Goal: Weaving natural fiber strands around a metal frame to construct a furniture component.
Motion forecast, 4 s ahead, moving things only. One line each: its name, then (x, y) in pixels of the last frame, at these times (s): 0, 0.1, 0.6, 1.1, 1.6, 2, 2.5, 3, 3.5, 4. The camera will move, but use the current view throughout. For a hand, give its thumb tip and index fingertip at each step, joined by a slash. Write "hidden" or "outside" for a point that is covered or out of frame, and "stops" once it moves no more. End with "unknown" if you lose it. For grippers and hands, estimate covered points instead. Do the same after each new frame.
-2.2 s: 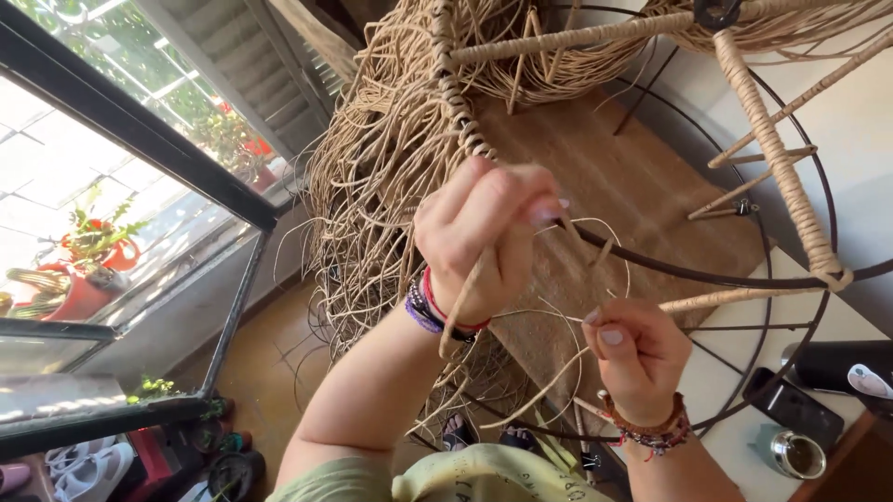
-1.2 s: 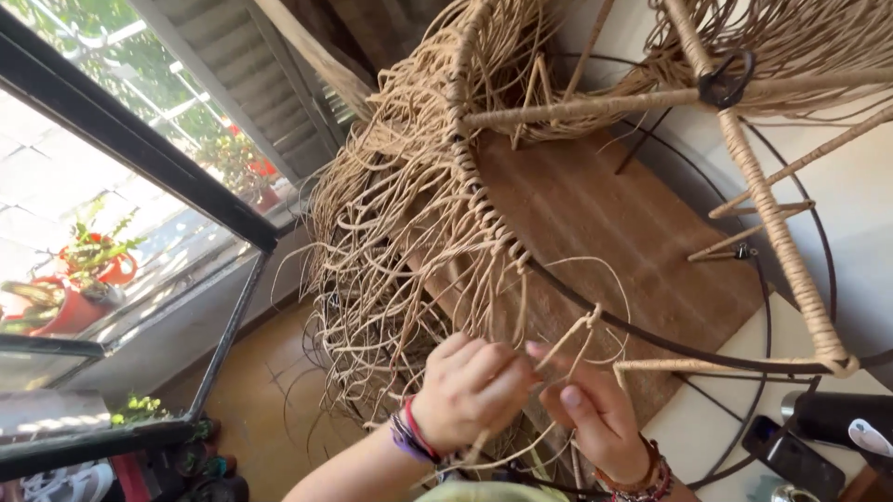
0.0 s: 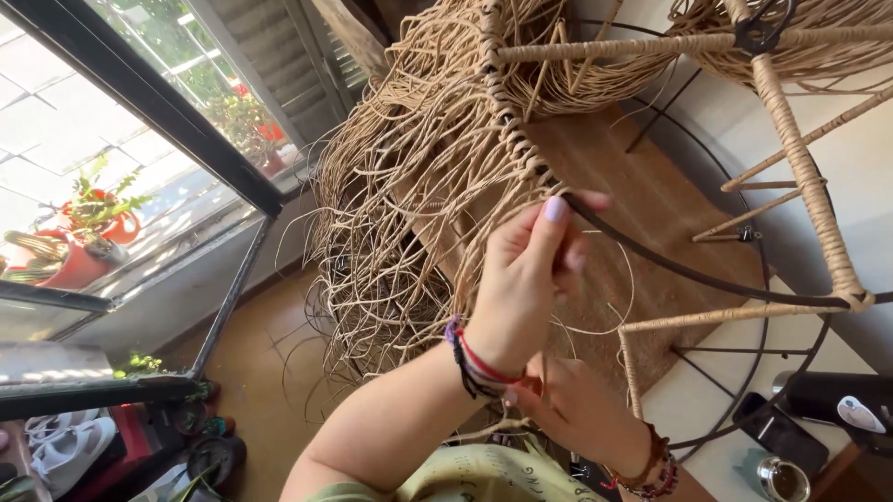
tan fiber strand: (547, 300) (550, 338) (497, 294) (524, 296) hidden hidden hidden hidden hidden hidden
tan fiber strand: hidden hidden hidden hidden hidden hidden hidden hidden (587, 501) outside
left hand: (557, 202)/(602, 202) (554, 202)/(604, 193) (428, 363)/(454, 367) (436, 380)/(453, 380) outside outside outside outside (575, 500)/(578, 493) outside
right hand: (509, 388)/(527, 392) (505, 400)/(517, 386) (477, 375)/(465, 337) (498, 387)/(497, 346) outside outside outside outside outside outside

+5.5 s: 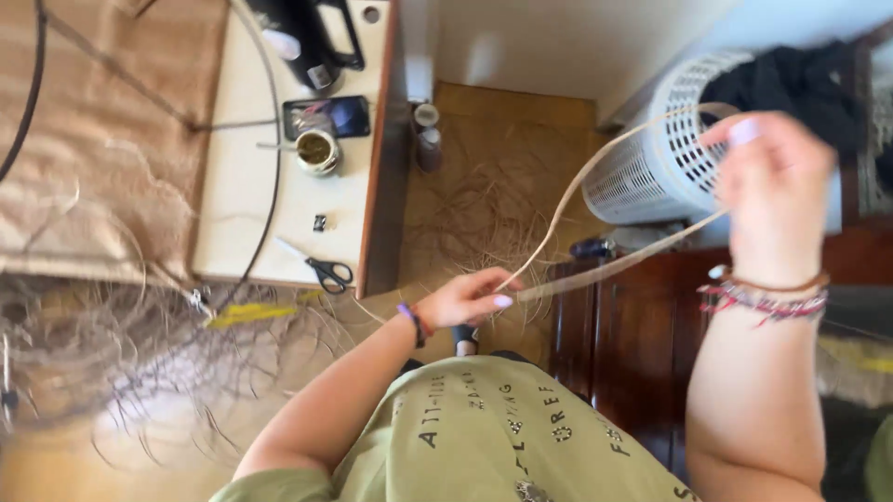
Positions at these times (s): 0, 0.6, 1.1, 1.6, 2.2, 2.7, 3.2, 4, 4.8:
tan fiber strand: (600, 265) (538, 193) (529, 173) (521, 167) (509, 159) (506, 177) (512, 187) (534, 236) (516, 207)
left hand: (505, 297)/(517, 293) (494, 216)/(494, 225) (467, 221)/(475, 233) (442, 240)/(454, 248) (413, 226)/(434, 247) (436, 238)/(450, 256) (437, 235)/(444, 269) (519, 248)/(524, 253) (436, 267)/(448, 282)
right hand: (740, 123)/(707, 141) (586, 181)/(575, 184) (600, 161)/(575, 153) (608, 145)/(589, 143) (600, 136)/(594, 130) (580, 162)/(569, 162) (598, 161)/(586, 172) (531, 187)/(532, 193) (597, 153)/(597, 148)

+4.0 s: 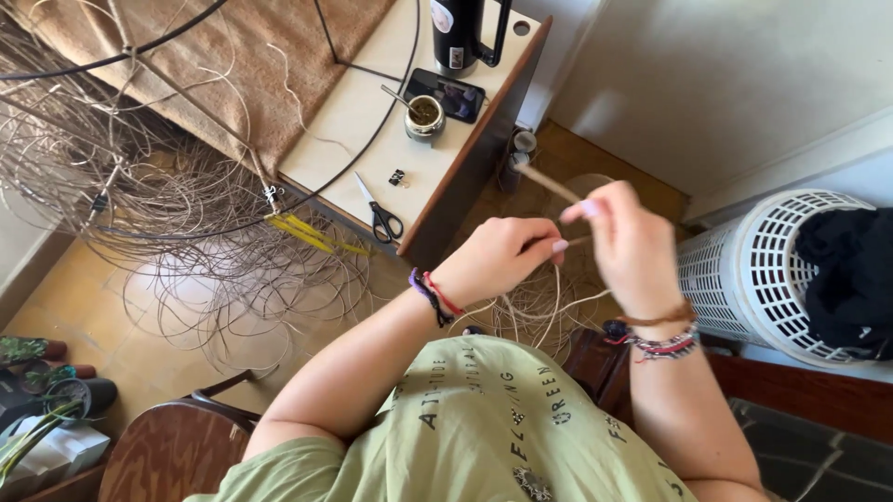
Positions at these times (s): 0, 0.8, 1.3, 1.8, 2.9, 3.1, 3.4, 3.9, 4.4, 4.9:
tan fiber strand: (572, 244) (568, 219) (555, 196) (554, 215) (556, 322) (554, 317) (538, 310) (538, 311) (541, 223) (548, 248)
left hand: (555, 244)/(557, 254) (477, 223)/(481, 244) (456, 200)/(456, 221) (454, 213)/(455, 230) (496, 197)/(504, 190) (491, 187)/(510, 184) (536, 216)/(543, 201) (532, 229)/(521, 239) (470, 217)/(477, 221) (545, 275)/(537, 181)
right hand: (589, 201)/(588, 209) (663, 211)/(665, 209) (657, 194)/(652, 202) (653, 208)/(646, 216) (581, 234)/(577, 245) (579, 236)/(573, 250) (552, 241)/(545, 257) (555, 242)/(548, 256) (601, 240)/(589, 242) (559, 251)/(556, 249)

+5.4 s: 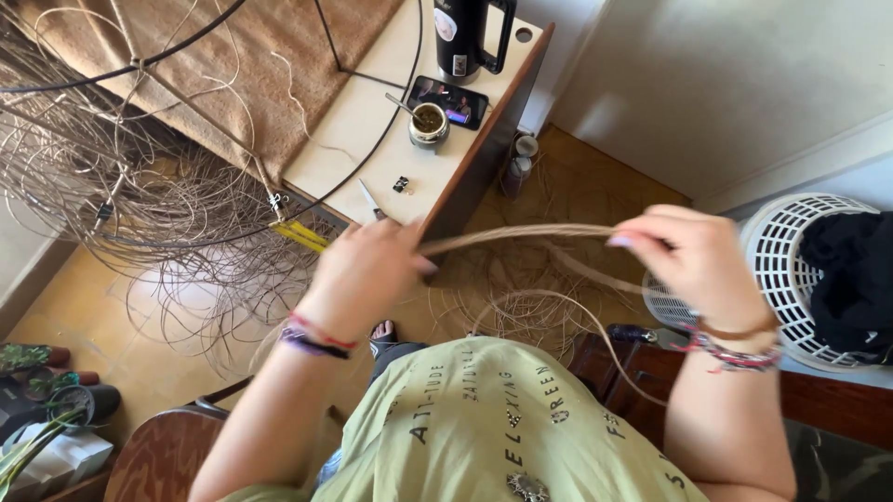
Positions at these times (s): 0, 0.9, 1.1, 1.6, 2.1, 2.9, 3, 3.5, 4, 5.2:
tan fiber strand: (530, 230) (529, 273) (528, 224) (508, 257) (373, 278) (219, 305) (214, 293) (192, 314) (195, 307) (127, 245)
left hand: (425, 267)/(417, 243) (529, 288)/(526, 237) (390, 257)/(408, 247) (478, 271)/(478, 254) (333, 301)/(319, 209) (208, 326)/(226, 286) (170, 302)/(180, 294) (175, 321)/(181, 303) (182, 347)/(186, 266) (9, 238)/(26, 252)
right hand: (618, 239)/(609, 241) (532, 257)/(542, 270) (633, 235)/(622, 242) (527, 261)/(531, 267) (406, 285)/(413, 284) (209, 318)/(220, 313) (235, 309)/(245, 304) (199, 309)/(197, 315) (196, 308)/(208, 313) (231, 262)/(237, 270)

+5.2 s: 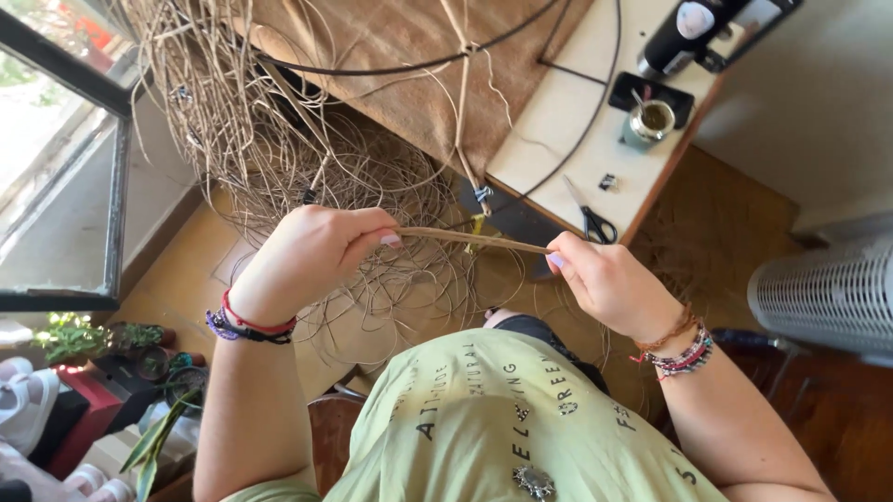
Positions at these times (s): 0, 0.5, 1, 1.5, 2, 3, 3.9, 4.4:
tan fiber strand: (472, 238) (466, 147) outside outside outside outside outside outside
left hand: (392, 228)/(390, 243) (389, 188)/(399, 192) outside outside outside outside outside outside
right hand: (557, 260)/(553, 268) (557, 121)/(535, 123) outside outside outside outside outside outside

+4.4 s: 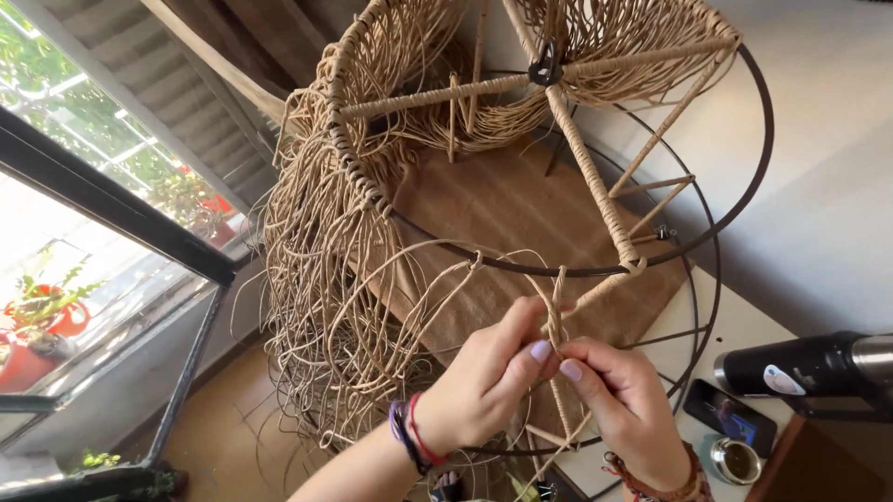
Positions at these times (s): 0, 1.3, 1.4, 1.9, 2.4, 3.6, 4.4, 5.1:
tan fiber strand: (555, 332) (543, 354) (539, 345) (545, 336) (531, 344) (539, 330) (543, 351) (542, 332)
left hand: (543, 344)/(556, 301) (463, 389)/(456, 384) (510, 364)/(510, 314) (521, 341)/(507, 315) (507, 377)/(493, 349) (536, 353)/(506, 369) (530, 380)/(492, 376) (553, 339)/(519, 352)
right hand: (563, 362)/(546, 372) (572, 345)/(549, 359) (567, 350)/(542, 360) (570, 338)/(549, 347) (555, 345)/(532, 350) (567, 342)/(552, 357) (565, 342)/(548, 355) (555, 345)/(543, 350)

